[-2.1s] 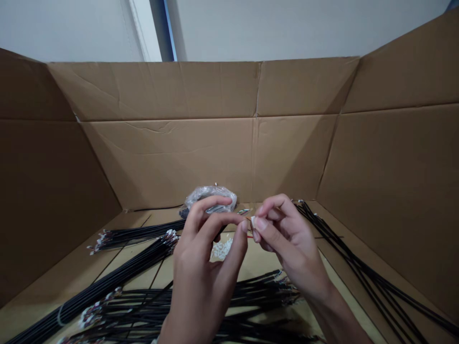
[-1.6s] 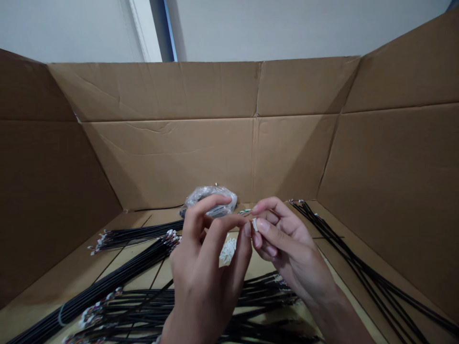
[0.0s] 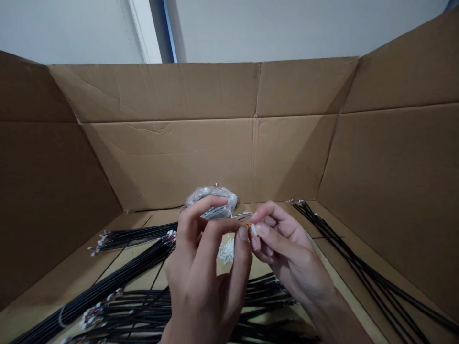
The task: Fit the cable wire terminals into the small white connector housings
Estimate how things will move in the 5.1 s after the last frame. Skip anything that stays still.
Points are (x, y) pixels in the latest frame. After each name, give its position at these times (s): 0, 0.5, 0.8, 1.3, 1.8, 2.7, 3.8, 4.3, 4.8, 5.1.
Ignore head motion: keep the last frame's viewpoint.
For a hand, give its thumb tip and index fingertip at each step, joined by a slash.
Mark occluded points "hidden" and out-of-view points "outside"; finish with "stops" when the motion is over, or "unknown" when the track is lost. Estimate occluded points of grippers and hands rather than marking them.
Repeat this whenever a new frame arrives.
black cable with colored wire ends: (237, 218) (234, 218) (233, 218) (235, 217) (245, 221) (231, 236) (247, 226) (247, 224) stops
small white connector housing: (253, 229) (248, 233) (247, 232) (250, 229) (257, 229) (269, 228) (258, 214) (258, 211) (260, 208) (263, 209)
left hand: (233, 229)/(243, 229) (229, 232)/(242, 234) (229, 233)/(241, 235) (232, 230)/(245, 229) (231, 226)/(248, 226) (231, 232)/(244, 232) (245, 231)/(250, 234) (251, 229)/(253, 239) (252, 225)/(253, 229) (249, 224)/(251, 227)
right hand: (255, 222)/(257, 226) (251, 229)/(252, 230) (242, 232)/(246, 230) (247, 225)/(249, 225) (263, 235)/(254, 237) (275, 233)/(266, 238) (260, 223)/(254, 209) (248, 223)/(251, 234) (251, 219)/(252, 226) (252, 218)/(251, 222)

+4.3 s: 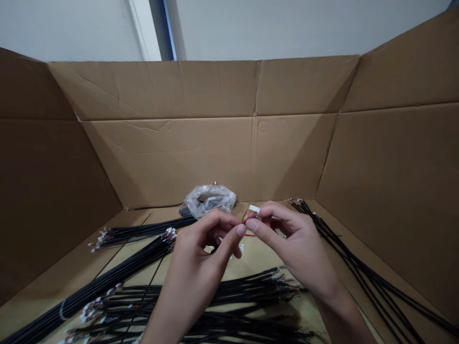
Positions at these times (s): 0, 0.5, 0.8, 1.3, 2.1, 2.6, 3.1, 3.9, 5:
small white connector housing: (254, 208) (256, 205) (259, 207) (259, 210) (258, 207) (256, 209) (259, 211) (264, 216) (261, 217)
left hand: (247, 226)/(248, 235) (247, 222)/(249, 226) (245, 221)/(247, 224) (244, 221)/(244, 226) (239, 219)/(240, 227) (244, 223)/(245, 232) (242, 222)/(240, 230) (245, 225)/(243, 234) (249, 229)/(247, 237)
right hand: (244, 220)/(247, 231) (247, 217)/(247, 223) (248, 216)/(246, 219) (248, 219)/(254, 219) (250, 216)/(253, 214) (252, 215)/(254, 218) (258, 213)/(256, 224) (241, 230)/(244, 231) (244, 226)/(246, 231)

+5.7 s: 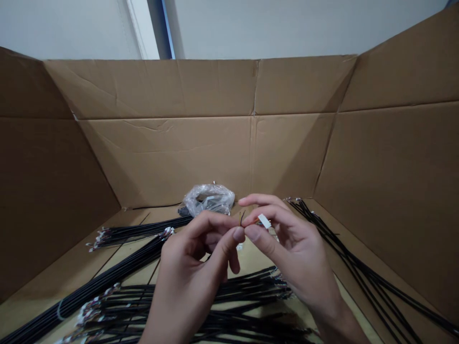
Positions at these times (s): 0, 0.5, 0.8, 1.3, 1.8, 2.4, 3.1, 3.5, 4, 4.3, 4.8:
black cable with colored wire ends: (243, 225) (250, 228) (245, 227) (245, 226) (247, 229) (249, 227) (252, 229) (250, 229) (230, 219) (228, 216) (223, 239)
small white connector housing: (264, 221) (271, 222) (266, 221) (266, 220) (269, 221) (268, 220) (263, 225) (264, 220) (248, 211) (246, 210) (261, 223)
left hand: (245, 226)/(245, 237) (248, 230)/(251, 240) (246, 227)/(249, 236) (245, 228)/(248, 236) (243, 230)/(248, 239) (244, 229)/(251, 231) (248, 232)/(251, 240) (249, 231)/(250, 233) (229, 213)/(230, 215) (226, 214)/(229, 223) (240, 230)/(242, 239)
right hand: (242, 223)/(243, 230) (254, 216)/(255, 227) (244, 224)/(246, 232) (247, 223)/(247, 229) (254, 222)/(257, 229) (271, 222)/(271, 226) (267, 226)/(258, 224) (270, 226)/(264, 232) (262, 229)/(254, 236) (256, 231)/(253, 233) (266, 220)/(265, 226)

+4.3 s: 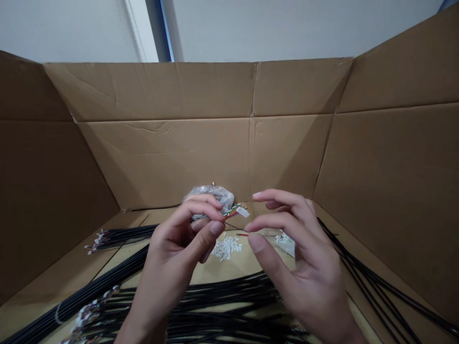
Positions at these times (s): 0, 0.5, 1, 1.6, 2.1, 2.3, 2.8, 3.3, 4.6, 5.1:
black cable with colored wire ends: (224, 218) (219, 240) (218, 238) (215, 237) (214, 239) (214, 238) stops
small white connector housing: (242, 211) (257, 224) (257, 222) (254, 224) (253, 224) (253, 226) (250, 230) stops
left hand: (222, 216)/(225, 225) (236, 231)/(237, 241) (239, 232)/(242, 239) (240, 234)/(244, 241) (235, 234)/(241, 245) (235, 232)/(242, 242) (231, 230)/(236, 242) (230, 232)/(234, 242) (226, 230)/(237, 235) (229, 229)/(238, 237)
right hand: (252, 233)/(249, 234) (262, 221)/(261, 227) (266, 220)/(261, 230) (255, 224)/(253, 238) (249, 220)/(249, 244) (248, 221)/(251, 249) (247, 225)/(252, 247) (243, 228)/(252, 255) (245, 224)/(244, 254) (244, 227)/(247, 259)

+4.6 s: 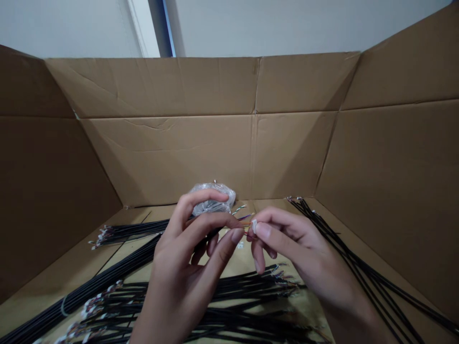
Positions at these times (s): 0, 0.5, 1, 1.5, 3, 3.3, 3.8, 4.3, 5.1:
black cable with colored wire ends: (216, 231) (216, 232) (215, 235) (215, 237) (223, 249) (223, 247) (220, 258) (220, 261) (237, 236)
small white connector housing: (255, 226) (254, 229) (256, 231) (254, 229) (265, 233) (256, 241) (270, 239) (269, 244) (269, 233)
left hand: (230, 227)/(242, 232) (233, 226)/(243, 233) (234, 231)/(245, 239) (233, 230)/(245, 236) (246, 230)/(252, 242) (242, 235)/(253, 250) (244, 232)/(255, 246) (242, 241)/(250, 256) (239, 233)/(253, 243)
right hand: (250, 221)/(249, 251) (250, 224)/(252, 256) (250, 229)/(254, 260) (249, 232)/(252, 259) (269, 235)/(264, 251) (263, 243)/(260, 265) (272, 242)/(269, 251) (270, 247)/(263, 263) (269, 238)/(265, 250)

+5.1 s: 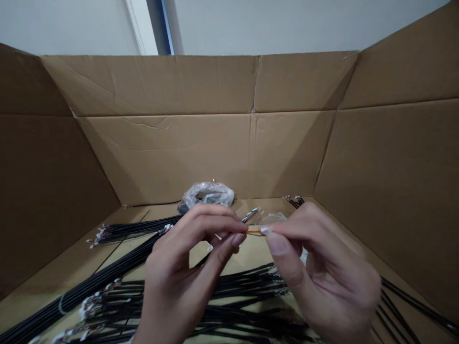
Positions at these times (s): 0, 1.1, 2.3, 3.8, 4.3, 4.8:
black cable with colored wire ends: (233, 233) (229, 217) (232, 218) (257, 227) (226, 241) (222, 240)
small white connector housing: (265, 230) (236, 210) (240, 210) (269, 221) (265, 224) (261, 226)
left hand: (235, 230)/(249, 240) (226, 215)/(234, 218) (226, 218)/(235, 219) (248, 237)/(260, 245) (243, 234)/(254, 240) (243, 235)/(252, 243)
right hand: (265, 235)/(261, 246) (246, 229)/(248, 241) (267, 227)/(257, 223) (270, 217)/(270, 232) (264, 217)/(269, 238) (257, 215)/(262, 235)

